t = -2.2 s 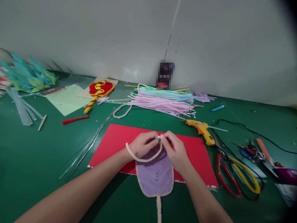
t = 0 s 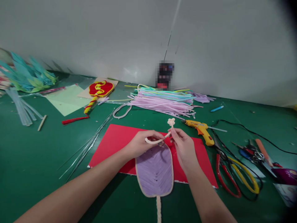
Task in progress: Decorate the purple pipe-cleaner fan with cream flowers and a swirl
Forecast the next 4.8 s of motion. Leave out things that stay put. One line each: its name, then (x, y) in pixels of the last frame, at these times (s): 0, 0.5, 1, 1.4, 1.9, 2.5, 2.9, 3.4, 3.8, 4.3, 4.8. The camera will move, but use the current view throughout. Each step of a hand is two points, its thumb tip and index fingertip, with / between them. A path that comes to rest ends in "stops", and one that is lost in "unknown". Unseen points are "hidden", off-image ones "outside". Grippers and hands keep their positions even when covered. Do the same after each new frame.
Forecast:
cream pipe cleaner with flower end: (159, 141) (155, 161) (162, 163) (171, 165) (167, 163) (152, 137) (152, 133) (152, 131) (152, 133) (152, 133) (146, 124)
left hand: (161, 141)/(163, 139) (158, 134)/(155, 137) (157, 132)/(155, 137) (157, 134)/(153, 140) (153, 127)/(157, 137) (155, 137)/(159, 132) (156, 133)/(156, 136) (154, 128)/(153, 133) (155, 129)/(151, 133) (154, 130)/(152, 135) (155, 133)/(153, 135)
right hand: (172, 130)/(169, 131) (161, 137)/(159, 140) (163, 135)/(160, 137) (163, 137)/(160, 140) (164, 137)/(161, 141) (167, 132)/(167, 133) (169, 131)/(167, 131) (168, 131)/(168, 133) (175, 128)/(168, 132) (173, 129)/(170, 132) (168, 130)/(164, 132)

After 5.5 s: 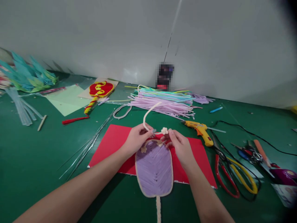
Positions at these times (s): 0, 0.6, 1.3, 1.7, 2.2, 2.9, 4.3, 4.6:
cream pipe cleaner with flower end: (144, 123) (144, 121) (160, 113) (159, 112) (163, 114) (163, 114) (158, 112) (154, 112)
left hand: (155, 131)/(152, 133) (156, 132)/(153, 134) (153, 129)/(152, 130) (157, 135)/(157, 137) stops
right hand: (170, 131)/(164, 135) (169, 131)/(164, 132) (167, 133)/(166, 134) (162, 134)/(162, 136) (159, 136)/(160, 137) stops

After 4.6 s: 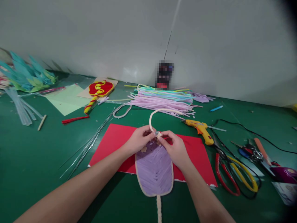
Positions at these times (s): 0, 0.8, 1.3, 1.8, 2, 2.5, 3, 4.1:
cream pipe cleaner with flower end: (155, 111) (153, 114) (150, 112) (155, 112) (156, 111) (161, 113) (160, 114) (158, 112)
left hand: (158, 133)/(157, 136) (157, 134)/(156, 137) (156, 133)/(157, 136) (156, 132)/(158, 134) (155, 131)/(154, 136) (156, 134)/(157, 136) (156, 135)/(159, 138) (152, 128)/(152, 136)

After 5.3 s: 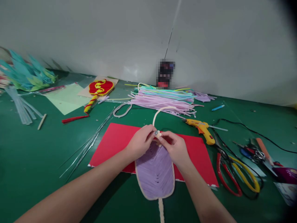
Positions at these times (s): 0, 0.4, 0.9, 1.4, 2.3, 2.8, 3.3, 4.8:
cream pipe cleaner with flower end: (158, 111) (158, 112) (158, 113) (156, 113) (144, 122) (136, 147) (142, 151) (169, 160)
left hand: (155, 133)/(156, 136) (154, 132)/(156, 136) (155, 134)/(156, 138) (157, 132)/(155, 138) (154, 135)/(163, 132) (158, 132)/(154, 140) (159, 134)/(158, 135) (158, 134)/(158, 138)
right hand: (159, 137)/(158, 137) (159, 136)/(157, 137) (160, 138)/(158, 138) (159, 141)/(158, 140) (169, 131)/(168, 131) (163, 140)/(161, 140) (160, 140)/(160, 136) (163, 135)/(162, 137)

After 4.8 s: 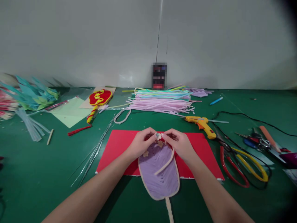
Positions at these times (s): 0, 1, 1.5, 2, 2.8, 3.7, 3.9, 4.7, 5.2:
cream pipe cleaner with flower end: (171, 159) (151, 129) (163, 154) (169, 149) (164, 147) (165, 137) (164, 137) (168, 135) (169, 144)
purple pipe-cleaner fan: (159, 172) (159, 172) (159, 172) (162, 166) (163, 181) (163, 181) (163, 181) (163, 181) (158, 183)
left hand: (157, 135)/(158, 138) (147, 129)/(149, 125) (137, 155)/(136, 156) (146, 147)/(145, 145) (147, 146)/(143, 135) (149, 148)/(145, 135) (149, 148)/(146, 135) (147, 147)/(144, 148) (142, 143)/(141, 147)
right hand: (162, 135)/(162, 138) (169, 130)/(170, 132) (177, 145)/(180, 150) (186, 150)/(188, 151) (180, 147)/(181, 148) (174, 133)/(174, 134) (175, 134)/(176, 135) (182, 131)/(183, 132) (180, 135)/(184, 138)

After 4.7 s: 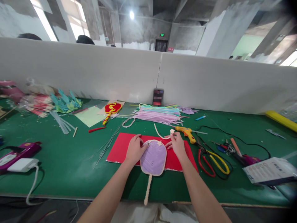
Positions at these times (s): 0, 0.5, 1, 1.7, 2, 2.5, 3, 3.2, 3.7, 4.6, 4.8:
cream pipe cleaner with flower end: (161, 137) (161, 143) (168, 130) (164, 135) (164, 135) (162, 136) (162, 136) (158, 144) (156, 150) (155, 160) (155, 160)
purple pipe-cleaner fan: (154, 159) (152, 157) (152, 159) (156, 152) stops
left hand: (146, 144)/(144, 145) (142, 140)/(142, 143) (143, 140)/(141, 142) (145, 141)/(145, 135) (144, 141)/(146, 134) (146, 142)/(146, 136) (144, 136)/(144, 131) (149, 134)/(150, 130) (152, 142)/(154, 141) (147, 150)/(148, 154) (147, 149)/(147, 153)
right hand: (170, 134)/(172, 136) (169, 136)/(172, 139) (178, 131)/(179, 132) (173, 132)/(176, 136) (173, 133)/(175, 136) (173, 136)/(174, 138) (175, 134)/(177, 138) (169, 137)/(171, 141) (165, 144)/(168, 147) (162, 147)/(166, 152) (162, 148)/(166, 152)

